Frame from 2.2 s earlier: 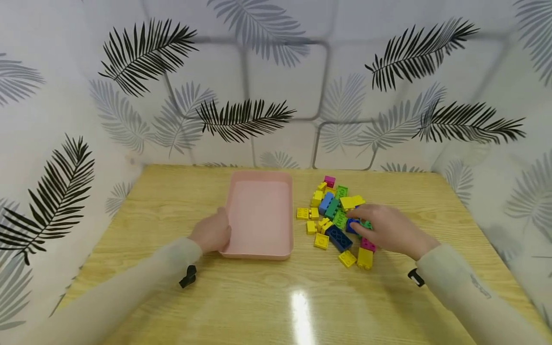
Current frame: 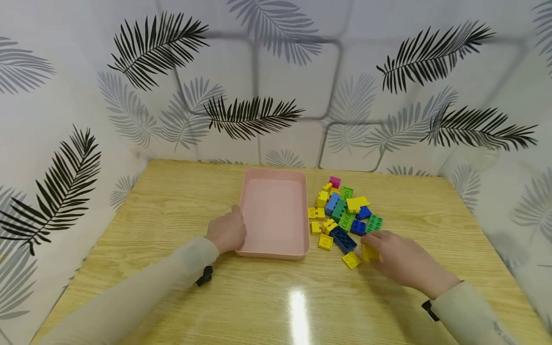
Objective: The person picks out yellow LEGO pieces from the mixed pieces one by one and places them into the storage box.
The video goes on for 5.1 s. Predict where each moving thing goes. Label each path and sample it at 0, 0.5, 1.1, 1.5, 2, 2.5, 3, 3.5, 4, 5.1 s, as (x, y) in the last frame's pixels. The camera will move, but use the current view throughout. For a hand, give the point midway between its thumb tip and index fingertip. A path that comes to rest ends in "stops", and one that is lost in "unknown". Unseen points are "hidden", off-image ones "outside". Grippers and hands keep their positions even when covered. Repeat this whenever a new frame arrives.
tall yellow square brick: (369, 253) (323, 200) (279, 186) (273, 189) (270, 199) stops
yellow square brick: (351, 260) (351, 260) (351, 260) (351, 260) (351, 260) (351, 260) (351, 260) (351, 260) (350, 260) (324, 235)
right hand: (359, 247) (318, 202) (276, 188) (269, 190) (270, 196) (291, 197) (327, 227) (344, 258) (344, 258) (321, 234)

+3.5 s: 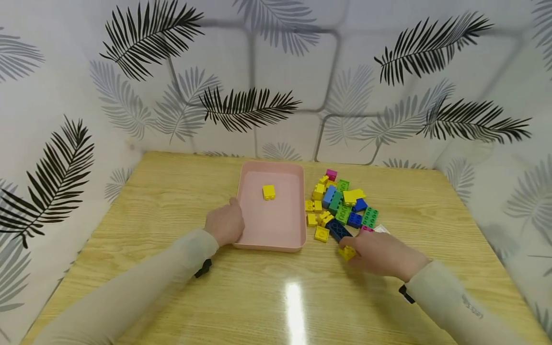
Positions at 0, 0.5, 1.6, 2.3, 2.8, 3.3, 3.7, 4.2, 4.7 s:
yellow square brick: (347, 252) (346, 252) (321, 228) (282, 188) (259, 188) (250, 195) stops
right hand: (340, 251) (340, 251) (318, 227) (279, 191) (259, 191) (253, 191) (259, 194) (295, 195) (315, 223)

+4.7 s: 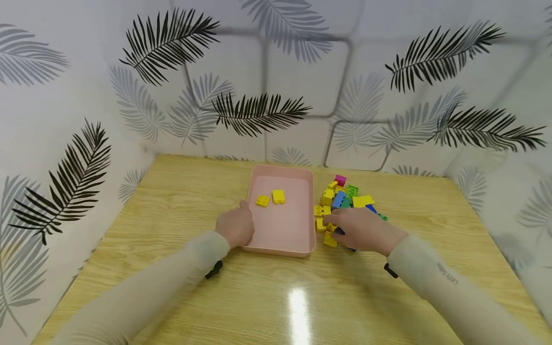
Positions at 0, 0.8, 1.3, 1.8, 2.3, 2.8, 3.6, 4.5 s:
yellow square brick: (330, 240) (330, 241) (331, 245) (330, 246) (300, 213) (272, 201) (256, 211) (255, 215)
right hand: (324, 228) (325, 240) (327, 238) (324, 242) (296, 215) (270, 202) (257, 205) (316, 201)

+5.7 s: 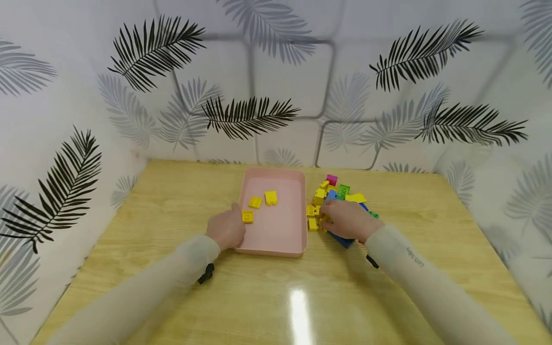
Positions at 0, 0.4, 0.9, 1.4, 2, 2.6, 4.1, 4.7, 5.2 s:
yellow square brick: (325, 219) (325, 215) (319, 198) (283, 184) (267, 208) stops
yellow square brick: hidden (325, 226) (325, 226) (325, 226) hidden hidden (323, 225) (322, 224) (319, 216)
right hand: (318, 218) (319, 215) (313, 199) (281, 189) (264, 205) (260, 207) (320, 221) (316, 224) (314, 217)

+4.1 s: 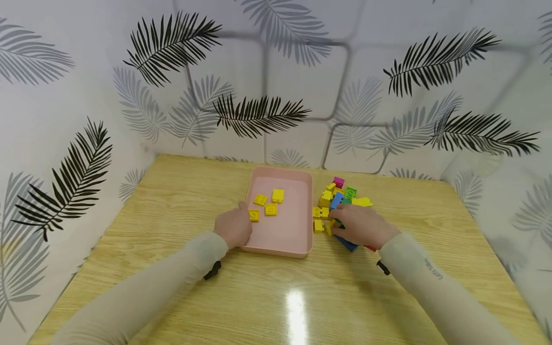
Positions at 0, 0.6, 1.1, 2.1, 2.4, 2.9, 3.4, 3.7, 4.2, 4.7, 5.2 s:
yellow square brick: (329, 227) (328, 226) (325, 218) (286, 203) (281, 202) stops
right hand: (327, 223) (322, 226) (320, 219) (284, 206) (281, 203) (276, 198) (280, 195) (290, 191) (315, 200) (311, 220) (312, 224)

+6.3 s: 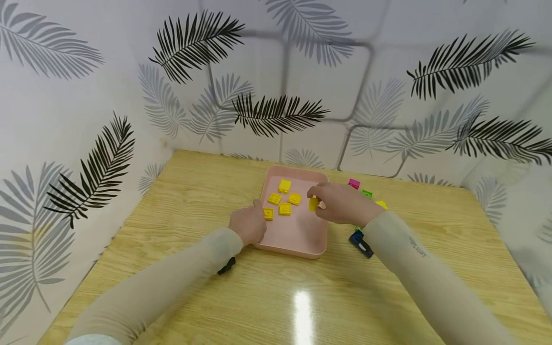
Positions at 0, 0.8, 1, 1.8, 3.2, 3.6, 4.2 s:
yellow square brick: (313, 203) (282, 190) (282, 193) (287, 198) stops
right hand: (310, 203) (282, 193) (282, 193) (289, 194) (350, 194) (364, 200) (364, 205)

